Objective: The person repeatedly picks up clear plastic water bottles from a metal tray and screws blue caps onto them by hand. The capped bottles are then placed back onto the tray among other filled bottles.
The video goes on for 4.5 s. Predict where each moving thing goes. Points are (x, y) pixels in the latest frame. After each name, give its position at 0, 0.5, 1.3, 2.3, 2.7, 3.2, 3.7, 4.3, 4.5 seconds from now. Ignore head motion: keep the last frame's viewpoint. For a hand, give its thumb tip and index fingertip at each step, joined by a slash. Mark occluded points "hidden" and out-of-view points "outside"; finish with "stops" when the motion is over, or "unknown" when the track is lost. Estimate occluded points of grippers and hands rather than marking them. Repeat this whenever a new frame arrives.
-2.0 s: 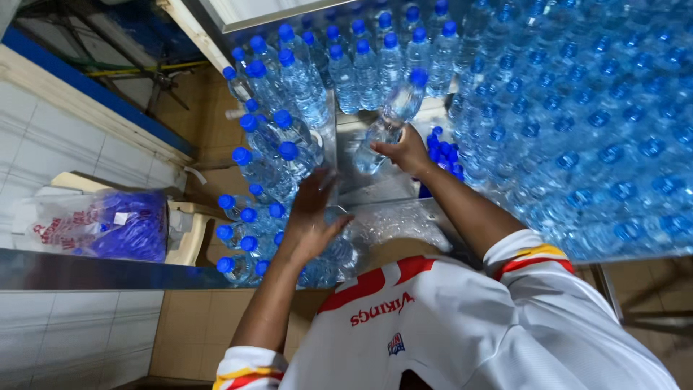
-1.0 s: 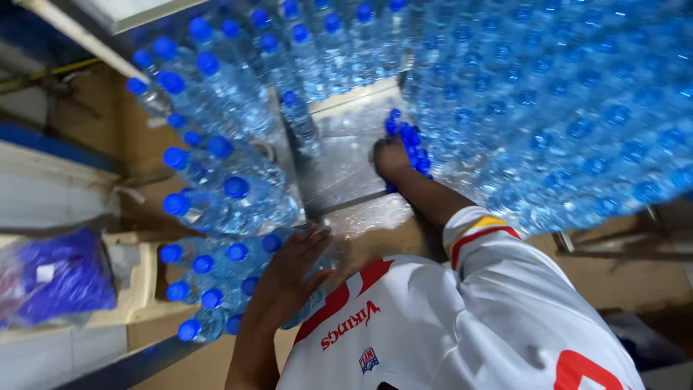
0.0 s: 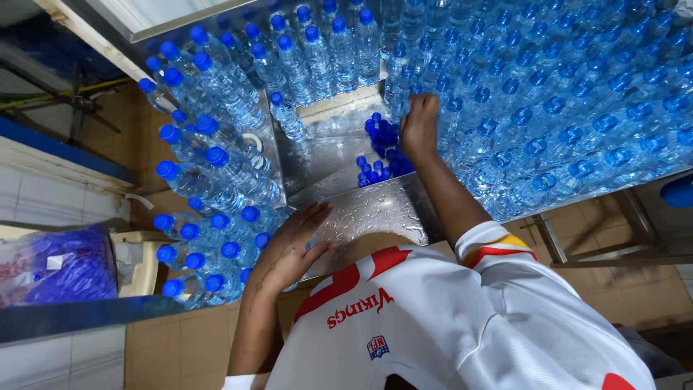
clear water bottle with blue cap: hidden (418, 145) (348, 151) (328, 205) (322, 165) (290, 136) stops
left hand: (331, 245)/(331, 211) (326, 248)/(326, 215) (267, 161)/(295, 156) (265, 185)/(277, 198) (283, 197)/(269, 175) (304, 194)/(275, 162) (317, 189)/(292, 155) (353, 193)/(333, 156) (349, 195)/(327, 159)
right hand: (409, 117)/(408, 101) (424, 111)/(427, 104) (402, 112)/(393, 108) (395, 190)/(386, 181) (404, 128)/(348, 139) (292, 153)/(303, 126) (351, 160)/(352, 155) (412, 90)/(421, 71) (417, 92)/(422, 77)

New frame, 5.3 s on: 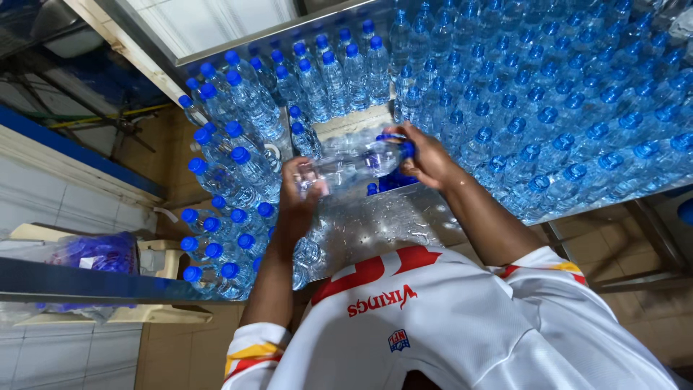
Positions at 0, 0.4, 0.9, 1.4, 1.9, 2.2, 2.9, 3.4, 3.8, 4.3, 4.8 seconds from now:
clear water bottle with blue cap: (352, 168) (338, 183) (327, 174) (334, 137) (307, 161) stops
clear water bottle with blue cap: hidden hidden hidden hidden hidden hidden (402, 111) (350, 136) (349, 173) (335, 174) (325, 165)
left hand: (320, 180)/(312, 164) (285, 179)/(294, 184) (295, 191)/(291, 186) (328, 194)/(285, 151) (316, 203)/(292, 167) (324, 199)/(306, 165) (338, 195)/(327, 163) (296, 156)/(310, 162) (294, 169)/(303, 171) (300, 174)/(302, 174) (277, 172)/(283, 173)
right hand: (406, 129)/(396, 135) (385, 153)/(386, 156) (380, 135)/(377, 147) (333, 159)/(349, 158) (306, 183)/(320, 153) (366, 189)/(365, 179) (420, 94)/(418, 82) (394, 114)/(397, 115) (392, 151)/(391, 149) (386, 145)/(393, 153) (383, 130)/(373, 140)

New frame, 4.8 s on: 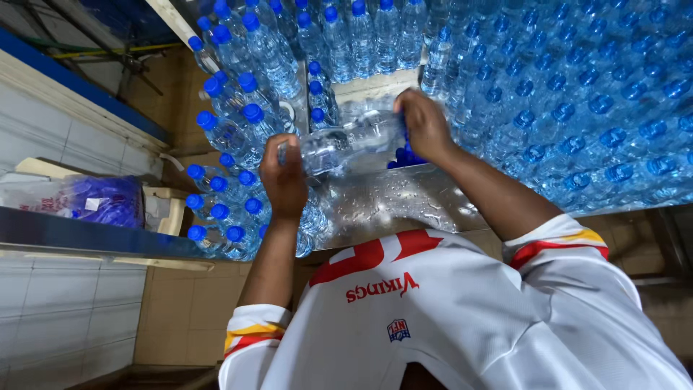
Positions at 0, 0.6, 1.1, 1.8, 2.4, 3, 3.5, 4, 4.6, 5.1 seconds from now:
clear water bottle with blue cap: (349, 144) (339, 132) (384, 160) (385, 98) (320, 146) stops
clear water bottle with blue cap: hidden hidden hidden hidden hidden hidden (424, 47) (423, 53) (392, 123) (450, 161)
left hand: (289, 137)/(296, 139) (282, 133)/(286, 132) (320, 142)/(331, 147) (339, 163)/(320, 126) (330, 190)/(317, 160) (353, 178)/(343, 147) (344, 177)/(337, 147) (341, 187)/(331, 154) (340, 134)/(364, 132) (358, 147)/(366, 148)
right hand: (411, 101)/(397, 111) (405, 103)/(394, 109) (430, 159)/(438, 126) (391, 148)/(381, 109) (317, 170)/(330, 148) (400, 147)/(404, 138) (447, 44)/(458, 16) (443, 38)/(447, 18) (392, 77)/(407, 74) (448, 96)/(441, 98)

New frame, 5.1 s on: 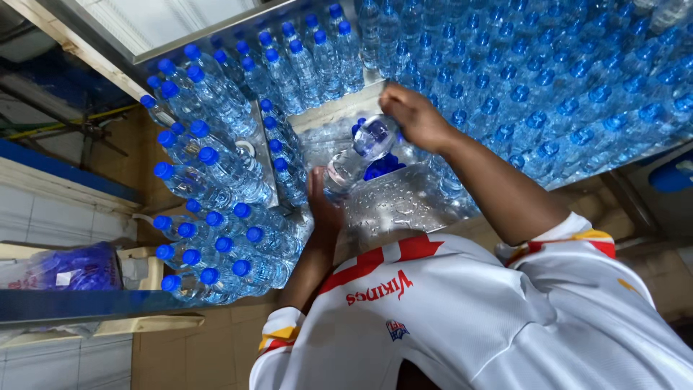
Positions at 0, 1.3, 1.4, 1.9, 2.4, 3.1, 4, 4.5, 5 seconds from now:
clear water bottle with blue cap: (360, 154) (328, 175) (329, 186) (316, 162) (313, 116) (298, 112) stops
clear water bottle with blue cap: hidden hidden hidden hidden hidden hidden (467, 170) (370, 179) (330, 186)
left hand: (318, 168)/(326, 169) (288, 180)/(285, 182) (280, 181)/(282, 187) (272, 185)/(265, 179) (293, 193)/(273, 162) (315, 204)/(307, 171) (383, 202)/(379, 180) (326, 188)/(326, 183) (298, 191)/(295, 190)
right hand: (385, 109)/(380, 111) (375, 144)/(373, 146) (387, 166)/(381, 146) (382, 127)/(359, 142) (312, 136)/(324, 109) (358, 175)/(362, 165) (460, 156)/(465, 151) (409, 134)/(393, 137) (387, 149)/(377, 160)

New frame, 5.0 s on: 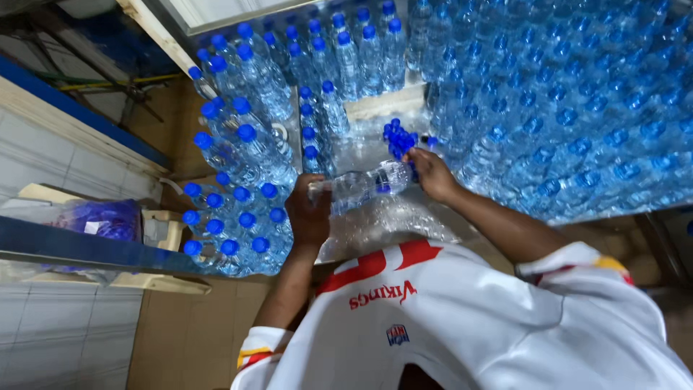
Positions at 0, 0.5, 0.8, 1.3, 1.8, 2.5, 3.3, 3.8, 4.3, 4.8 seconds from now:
clear water bottle with blue cap: (361, 185) (358, 177) (363, 131) (343, 133) stops
clear water bottle with blue cap: hidden hidden hidden hidden hidden (474, 186) (379, 192) (370, 181) (373, 201) (365, 156)
left hand: (328, 186)/(325, 184) (332, 185)/(325, 173) (353, 184)/(313, 153) (353, 210)/(345, 175) (386, 205)/(382, 174) (401, 204)/(396, 184) (332, 181)/(340, 194) (323, 182)/(329, 193) (337, 190)/(338, 199) (341, 198)/(320, 159)
right hand: (420, 160)/(409, 169) (409, 145)/(392, 162) (360, 147)/(365, 131) (351, 159)/(360, 136) (400, 166)/(402, 163) (478, 153)/(480, 150) (428, 161)/(418, 161) (413, 160)/(417, 146) (424, 179)/(417, 175) (385, 124)/(384, 120)

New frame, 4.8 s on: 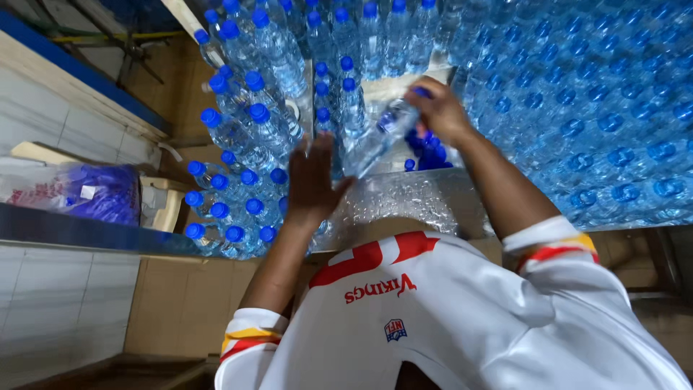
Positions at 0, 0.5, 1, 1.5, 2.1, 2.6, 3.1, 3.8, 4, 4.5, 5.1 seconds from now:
clear water bottle with blue cap: (382, 134) (356, 126) stops
clear water bottle with blue cap: hidden hidden hidden (553, 213) (517, 209) (418, 175) (380, 165) (379, 148) (370, 146) (359, 137) (359, 137)
left hand: (354, 180)/(335, 136) (347, 183)/(335, 153) (388, 170)/(388, 145) (443, 179)/(443, 160) (409, 181)/(407, 174) (368, 175)/(367, 157) (336, 158)/(336, 154) (366, 182)/(342, 144) (350, 180)/(323, 136) (359, 183)/(343, 146) (397, 181)/(388, 145)
right hand: (408, 100)/(407, 95) (366, 128)/(372, 104) (451, 147)/(456, 145) (558, 198)/(571, 194) (519, 200)/(526, 198) (473, 137)/(456, 142) (439, 127)/(419, 129) (417, 95)/(408, 110) (369, 123)/(378, 120) (391, 122)/(393, 120) (456, 151)/(453, 150)

